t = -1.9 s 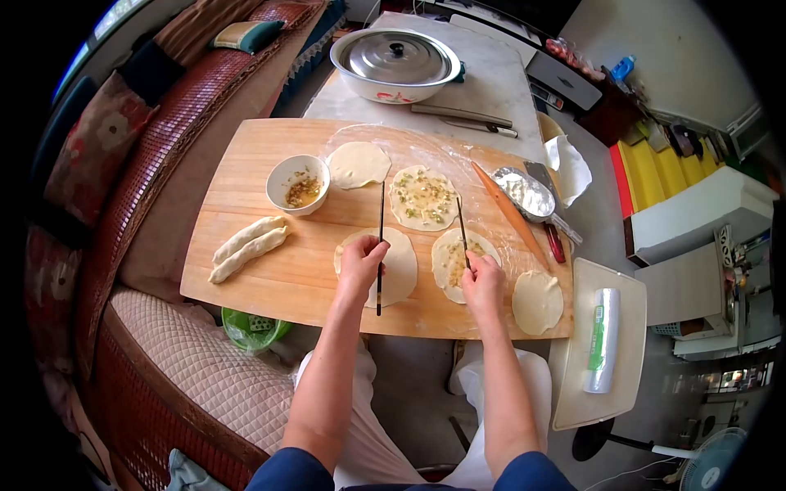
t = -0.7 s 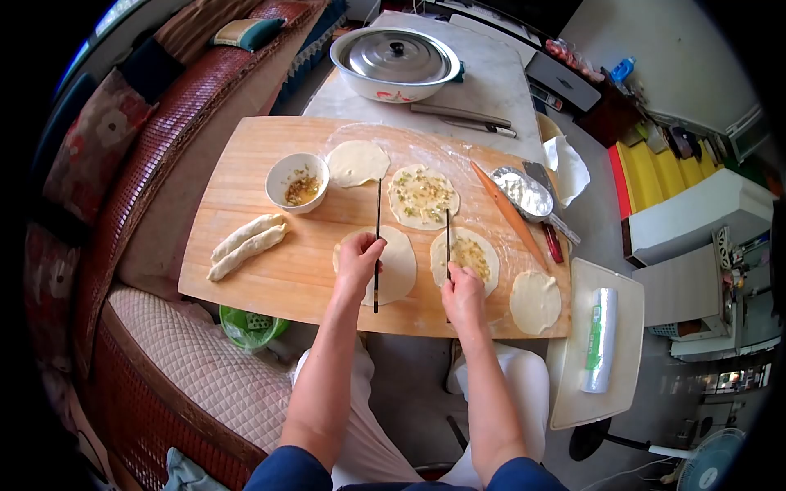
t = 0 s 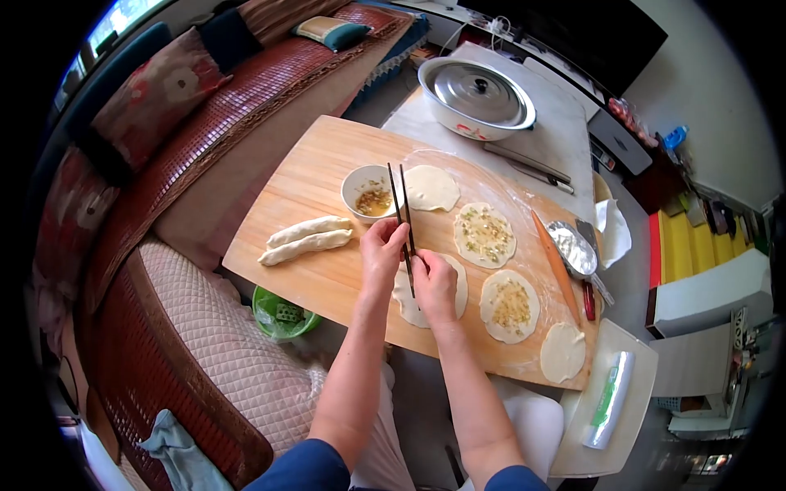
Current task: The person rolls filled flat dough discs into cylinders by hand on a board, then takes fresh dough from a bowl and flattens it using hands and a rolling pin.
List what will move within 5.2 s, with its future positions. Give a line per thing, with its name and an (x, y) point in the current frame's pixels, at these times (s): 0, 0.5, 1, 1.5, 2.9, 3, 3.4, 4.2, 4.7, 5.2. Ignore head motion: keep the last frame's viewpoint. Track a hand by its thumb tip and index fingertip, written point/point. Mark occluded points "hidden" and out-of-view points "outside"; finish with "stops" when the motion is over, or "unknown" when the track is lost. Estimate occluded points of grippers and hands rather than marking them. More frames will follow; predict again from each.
black chopstick: (400, 227) (373, 205) stops
black chopstick: (409, 225) (379, 199) (380, 208) stops
small plain dough disc: (562, 352) (562, 352) (562, 352) (562, 352) (568, 357) (574, 363) (557, 353) (491, 221) (489, 234) (484, 232)
left hand: (406, 224)/(404, 222) (371, 220)/(368, 211) (368, 220)/(366, 212) (445, 236)/(450, 231) (550, 351)/(554, 327) (561, 357)/(563, 327) (542, 346)/(545, 341) (471, 232)/(478, 230) (460, 246)/(473, 246) (485, 245)/(484, 219)
right hand: (415, 257)/(413, 257) (379, 222)/(380, 211) (395, 225)/(403, 207) (551, 306)/(551, 299) (583, 352)/(582, 335) (589, 358)/(586, 339) (579, 349)/(573, 334) (514, 241)/(504, 234) (511, 256)/(502, 252) (485, 242)/(493, 221)

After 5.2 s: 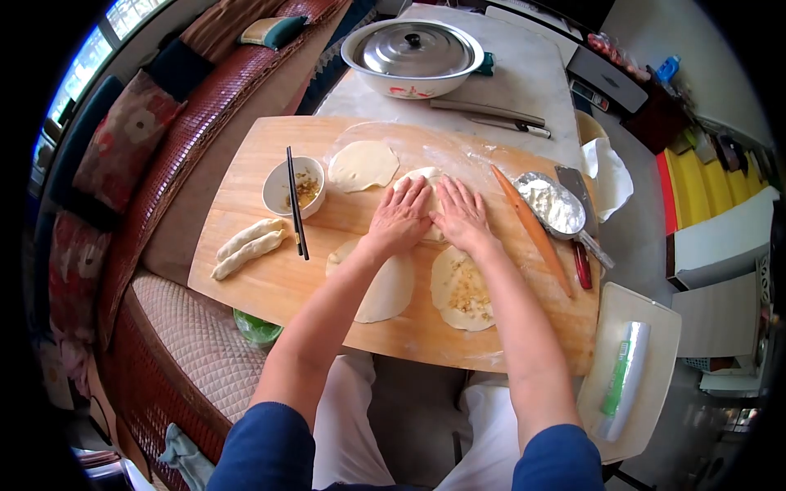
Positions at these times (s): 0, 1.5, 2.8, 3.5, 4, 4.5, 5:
left hand: (430, 217)/(426, 187) (454, 207)/(444, 176) (441, 210)/(433, 179) (486, 204)/(477, 175) (454, 168)/(447, 143) (383, 206)/(390, 195) (361, 260)/(358, 247)
right hand: (432, 213)/(440, 187) (527, 251)/(537, 234) (530, 255)/(533, 240) (510, 266)/(514, 250) (507, 265)/(511, 250) (439, 278)/(437, 263) (405, 276)/(407, 249)

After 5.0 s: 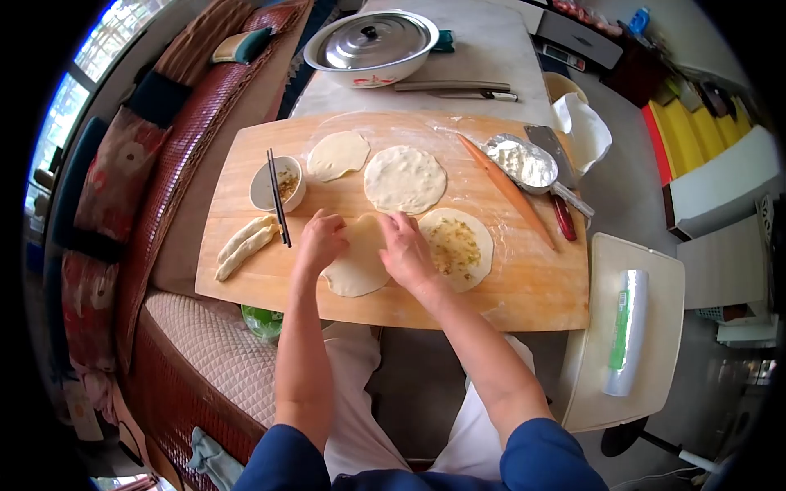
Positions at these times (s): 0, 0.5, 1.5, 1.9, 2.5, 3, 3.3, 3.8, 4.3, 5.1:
large plain dough disc: (359, 255) (439, 202) (454, 246) stops
left hand: (343, 239)/(339, 228) (415, 203)/(419, 196) (410, 260)/(422, 262) (429, 235)/(427, 227) (473, 261)/(472, 226) (485, 250)/(480, 216) (499, 250)/(493, 218) (509, 256)/(506, 221) (450, 241)/(444, 205) (466, 240)/(461, 201)
right hand: (384, 247)/(382, 222) (462, 207)/(457, 198) (465, 275)/(460, 271) (476, 268)/(474, 263) (503, 226)/(501, 225) (526, 224)/(523, 221) (532, 226)/(528, 223) (520, 225)/(516, 223) (500, 227)/(496, 224) (487, 220)/(484, 213)

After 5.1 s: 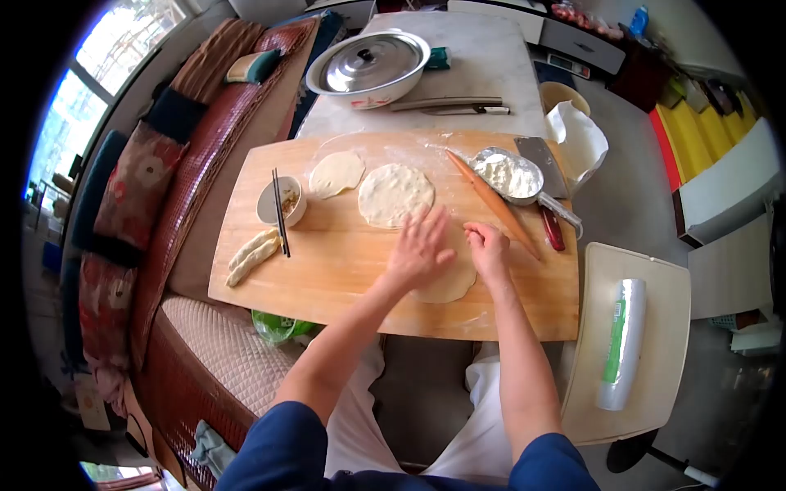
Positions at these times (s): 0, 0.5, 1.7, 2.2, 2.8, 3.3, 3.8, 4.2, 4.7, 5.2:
large plain dough disc: (436, 261) (436, 261) (435, 263) (447, 247) (487, 268) (382, 267) stops
dough disc with yellow filling: hidden hidden (430, 263) (442, 246) (481, 268) (374, 268) (370, 270) (366, 270) stops
left hand: (450, 252)/(444, 215) (387, 240)/(387, 229) (416, 246)/(418, 232) (423, 232)/(422, 212) (460, 269)/(468, 254) (349, 266)/(350, 257) (342, 267)/(342, 258) (339, 258)/(337, 255) stops
right hand: (472, 233)/(468, 226) (460, 237)/(462, 224) (452, 247)/(450, 235) (464, 230)/(472, 211) (503, 265)/(504, 246) (407, 262)/(399, 249) (501, 180)/(497, 175) (484, 169)/(484, 166) (408, 181)/(403, 182) (374, 230)/(370, 229)

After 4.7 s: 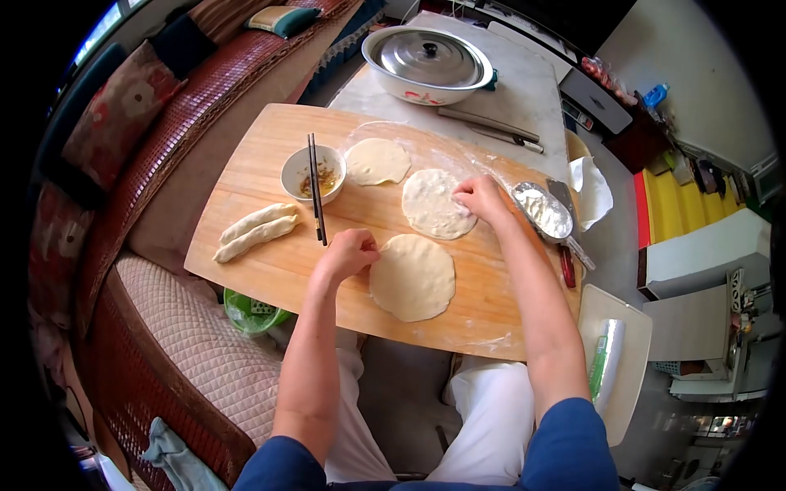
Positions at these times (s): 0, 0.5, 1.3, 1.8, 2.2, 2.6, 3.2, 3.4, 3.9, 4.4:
large plain dough disc: (413, 277) (411, 277) (410, 279) (413, 278) (412, 283) (433, 293) (435, 292) (437, 292) (431, 290) (445, 294)
dough disc with yellow filling: (413, 277) (411, 277) (410, 279) (413, 278) (412, 283) (433, 293) (435, 292) (437, 292) (431, 290) (445, 294)
left hand: (377, 256)/(373, 254) (371, 261)/(371, 254) (392, 240)/(394, 228) (403, 246)/(409, 240) (402, 249)/(403, 237) (404, 275)/(403, 269) (433, 258)/(445, 245) (443, 258)/(459, 245) (424, 251)/(429, 245) (421, 284)/(410, 268)
right hand: (461, 193)/(455, 192) (426, 236)/(420, 234) (428, 260)/(418, 249) (442, 256)/(443, 244) (438, 269)/(446, 254) (449, 259)/(455, 251) (456, 269)/(457, 255) (459, 271)/(459, 255) (456, 273)/(459, 264) (469, 282)/(473, 275)

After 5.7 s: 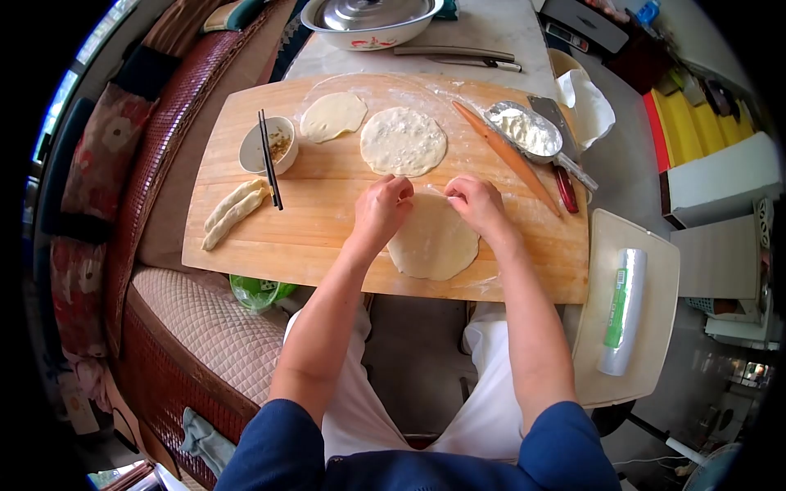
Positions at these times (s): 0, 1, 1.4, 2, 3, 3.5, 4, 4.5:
large plain dough disc: (432, 236) (433, 238) (433, 233) (433, 231) (438, 240) (439, 249) (436, 257) (436, 257)
dough disc with yellow filling: (432, 236) (433, 236) (433, 231) (433, 228) (439, 231) (439, 243) (436, 254) (436, 255)
left hand: (403, 202)/(406, 195) (411, 210)/(408, 202) (415, 200)/(415, 193) (414, 210)/(416, 204) (406, 222)/(408, 209) (405, 247)/(406, 241) (398, 258)/(393, 253) (389, 261)/(389, 256)
right hand: (451, 198)/(448, 193) (446, 206)/(448, 199) (445, 204)/(441, 190) (453, 205)/(453, 204) (461, 217)/(467, 208) (466, 238)/(472, 229) (474, 263)/(478, 254) (479, 260)/(484, 254)

